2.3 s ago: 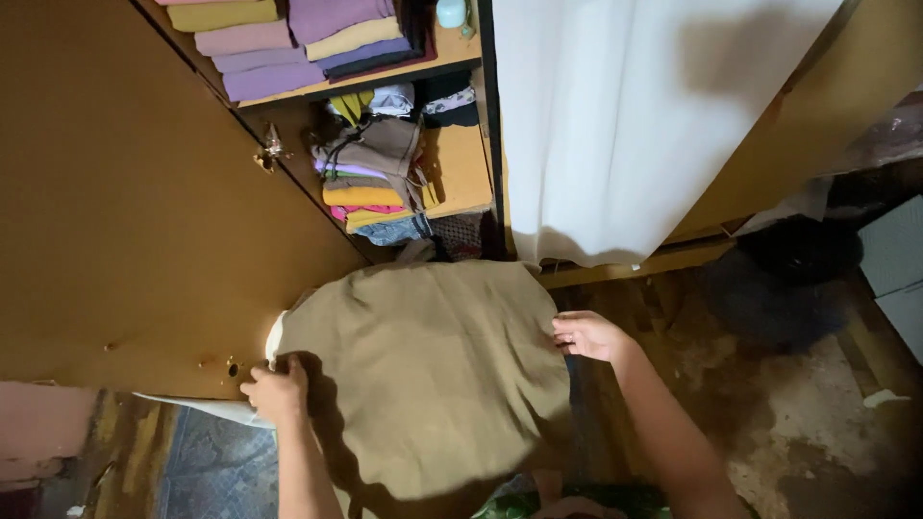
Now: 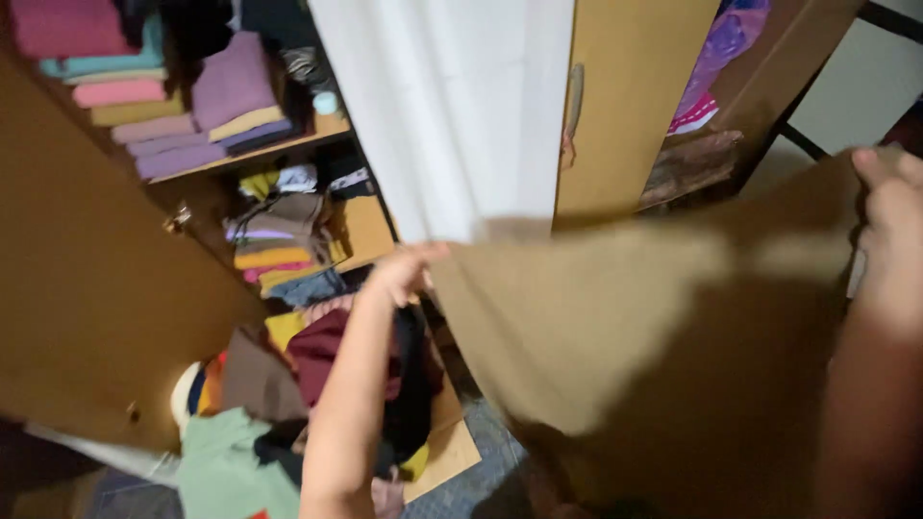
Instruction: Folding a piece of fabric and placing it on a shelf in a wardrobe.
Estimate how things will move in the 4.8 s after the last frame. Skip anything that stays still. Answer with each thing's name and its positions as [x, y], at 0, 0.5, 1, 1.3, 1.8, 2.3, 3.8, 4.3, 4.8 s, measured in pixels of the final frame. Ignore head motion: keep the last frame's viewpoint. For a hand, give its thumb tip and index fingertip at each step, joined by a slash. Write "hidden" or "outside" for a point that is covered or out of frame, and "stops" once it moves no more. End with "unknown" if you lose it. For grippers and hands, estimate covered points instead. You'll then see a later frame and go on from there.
khaki fabric: [663, 353] [541, 211] [503, 162] [484, 177] [499, 190] [513, 181] [533, 203] [507, 220] [516, 199]
left hand: [448, 252]/[451, 248] [373, 153]/[375, 157] [324, 128]/[324, 130] [301, 130]/[298, 129] [330, 145]/[322, 138] [340, 123]/[335, 111] [544, 84]/[544, 67] [521, 125]/[496, 104] [489, 242]/[468, 215]
right hand: [857, 139]/[861, 139] [723, 90]/[745, 84] [679, 70]/[684, 55] [673, 68]/[673, 61] [682, 75]/[684, 62] [712, 50]/[709, 43] [538, 92]/[543, 86] [526, 119]/[527, 111] [532, 98]/[532, 88]

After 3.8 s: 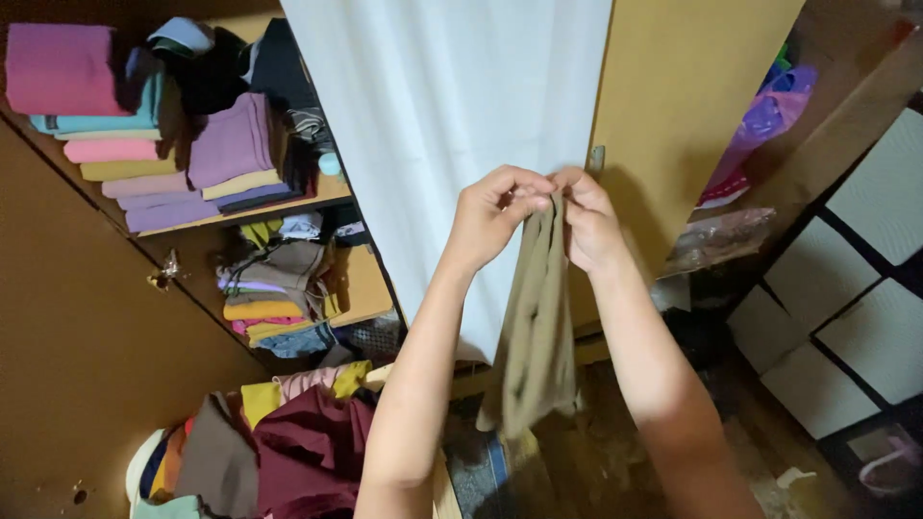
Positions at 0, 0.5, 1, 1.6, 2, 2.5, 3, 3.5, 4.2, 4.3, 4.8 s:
khaki fabric: [534, 324] [502, 341] [517, 306] [538, 327] [548, 332] [512, 338] [456, 338] [158, 430] [257, 481] [258, 479] [233, 477]
left hand: [555, 200]/[554, 182] [524, 239]/[499, 213] [484, 345]/[464, 309] [508, 331]/[501, 303] [462, 326]/[456, 317] [421, 308]/[437, 298] [349, 290]/[383, 261] [88, 376]/[104, 330] outside/[115, 490] outside/[115, 494] outside
right hand: [549, 196]/[555, 191] [533, 228]/[534, 221] [542, 202]/[543, 194] [566, 232]/[569, 223] [606, 243]/[613, 237] [586, 315]/[586, 307] [516, 365]/[525, 358] outside outside outside outside

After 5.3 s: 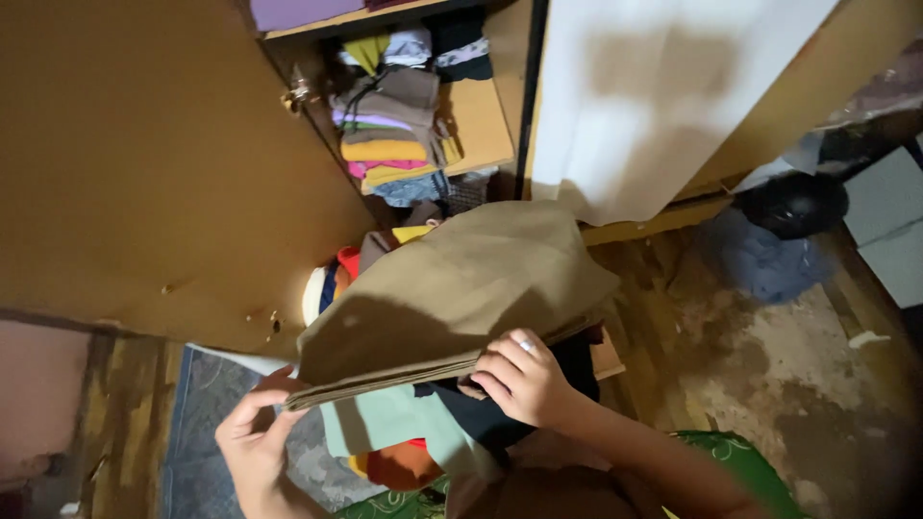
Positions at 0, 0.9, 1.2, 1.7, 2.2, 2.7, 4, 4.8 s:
khaki fabric: [461, 296] [463, 300] [463, 300] [461, 304] [460, 305] [465, 300] [476, 316] [464, 136]
left hand: [306, 404]/[295, 398] [291, 432]/[293, 419] [286, 439]/[287, 423] [291, 439]/[287, 427] [296, 449]/[297, 434] [287, 411]/[274, 406] [346, 288]/[330, 291] [221, 256]/[199, 249]
right hand: [471, 368]/[481, 366] [545, 338]/[571, 314] [593, 315]/[614, 286] [598, 282]/[590, 276] [604, 326]/[595, 310] [601, 315]/[590, 290] [593, 244]/[594, 261] [721, 70]/[724, 54]

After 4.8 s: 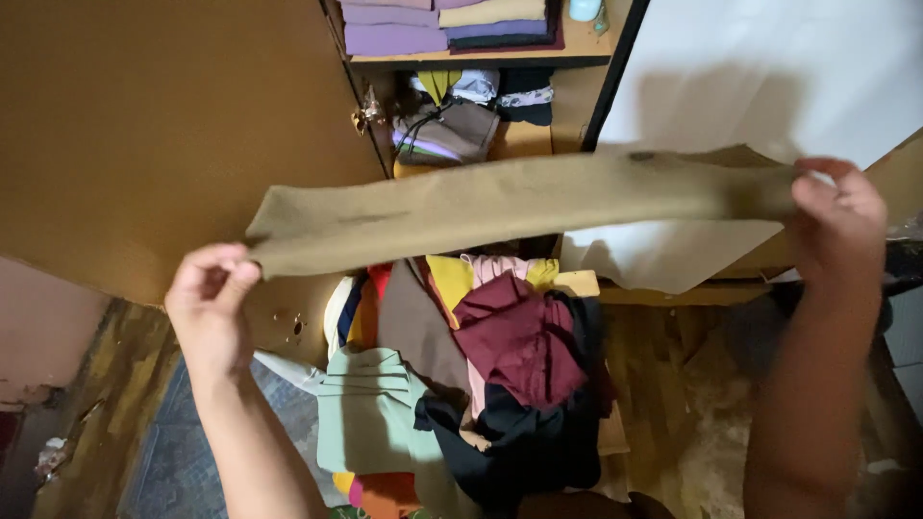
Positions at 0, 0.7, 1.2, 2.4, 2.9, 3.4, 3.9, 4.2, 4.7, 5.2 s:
khaki fabric: [519, 202] [494, 306] [504, 332] [498, 335] [494, 342] [493, 341] [489, 343] [494, 340] [510, 275] [480, 317]
left hand: [262, 268]/[244, 259] [330, 317]/[333, 326] [348, 367]/[353, 363] [419, 345]/[411, 324] [491, 336]/[485, 304] [448, 330]/[447, 306] [396, 337]/[397, 328] [388, 338]/[391, 339] [317, 331]/[320, 320] [404, 339]/[410, 332]
right hand: [792, 189]/[797, 173] [682, 281]/[683, 273] [682, 326]/[672, 318] [603, 324]/[600, 308] [525, 335]/[524, 302] [558, 323]/[552, 290] [608, 322]/[590, 312] [630, 323]/[617, 300] [701, 312]/[706, 287] [634, 364]/[635, 332]

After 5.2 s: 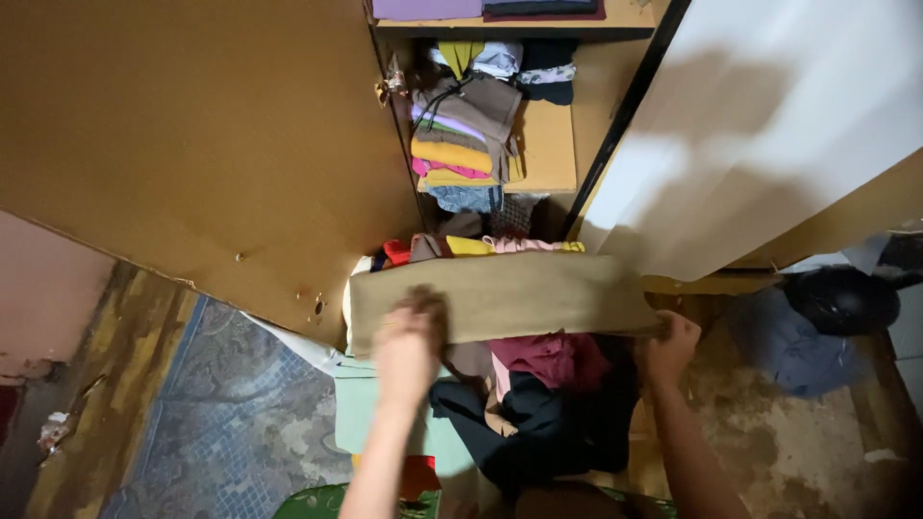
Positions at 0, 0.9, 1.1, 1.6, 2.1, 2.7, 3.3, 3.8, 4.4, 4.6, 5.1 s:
khaki fabric: [505, 296] [593, 282] [551, 291] [468, 299] [477, 299] [474, 301] [476, 307] [541, 315] [542, 251] [591, 224] [546, 337]
left hand: [432, 315]/[437, 308] [608, 372]/[583, 295] [443, 308]/[472, 281] [420, 301]/[416, 298] [417, 307]/[414, 300] [477, 298]/[464, 269] [530, 305]/[512, 272] [590, 379]/[582, 295] [513, 241]/[513, 251] [535, 259]/[538, 255] [517, 375]/[507, 373]
right hand: [656, 346]/[659, 315] [752, 248]/[729, 237] [619, 248]/[615, 231] [476, 312]/[464, 300] [497, 322]/[493, 291] [496, 326]/[495, 296] [539, 286]/[541, 286] [611, 308]/[599, 290] [574, 239]/[568, 236] [600, 253]/[606, 226] [590, 369]/[572, 368]

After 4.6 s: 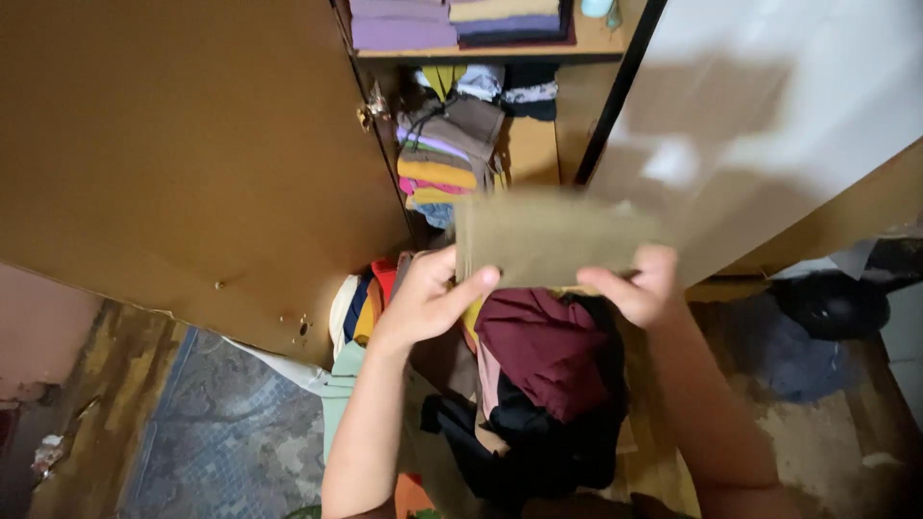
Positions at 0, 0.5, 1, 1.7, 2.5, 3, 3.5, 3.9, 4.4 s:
khaki fabric: [555, 242] [525, 352] [519, 343] [515, 332] [512, 330] [521, 331] [518, 336] [522, 333] [535, 334]
left hand: [500, 278]/[503, 274] [497, 390]/[488, 388] [490, 327]/[483, 349] [525, 329]/[505, 298] [517, 326]/[482, 296] [518, 330]/[483, 298] [497, 322]/[471, 322] [494, 310]/[477, 313] [508, 316]/[499, 307]
right hand: [568, 270]/[573, 243] [570, 382]/[553, 382] [552, 316]/[560, 340] [517, 323]/[515, 289] [518, 317]/[516, 287] [531, 314]/[536, 281] [546, 310]/[558, 280] [531, 310]/[550, 283] [552, 323]/[548, 308]

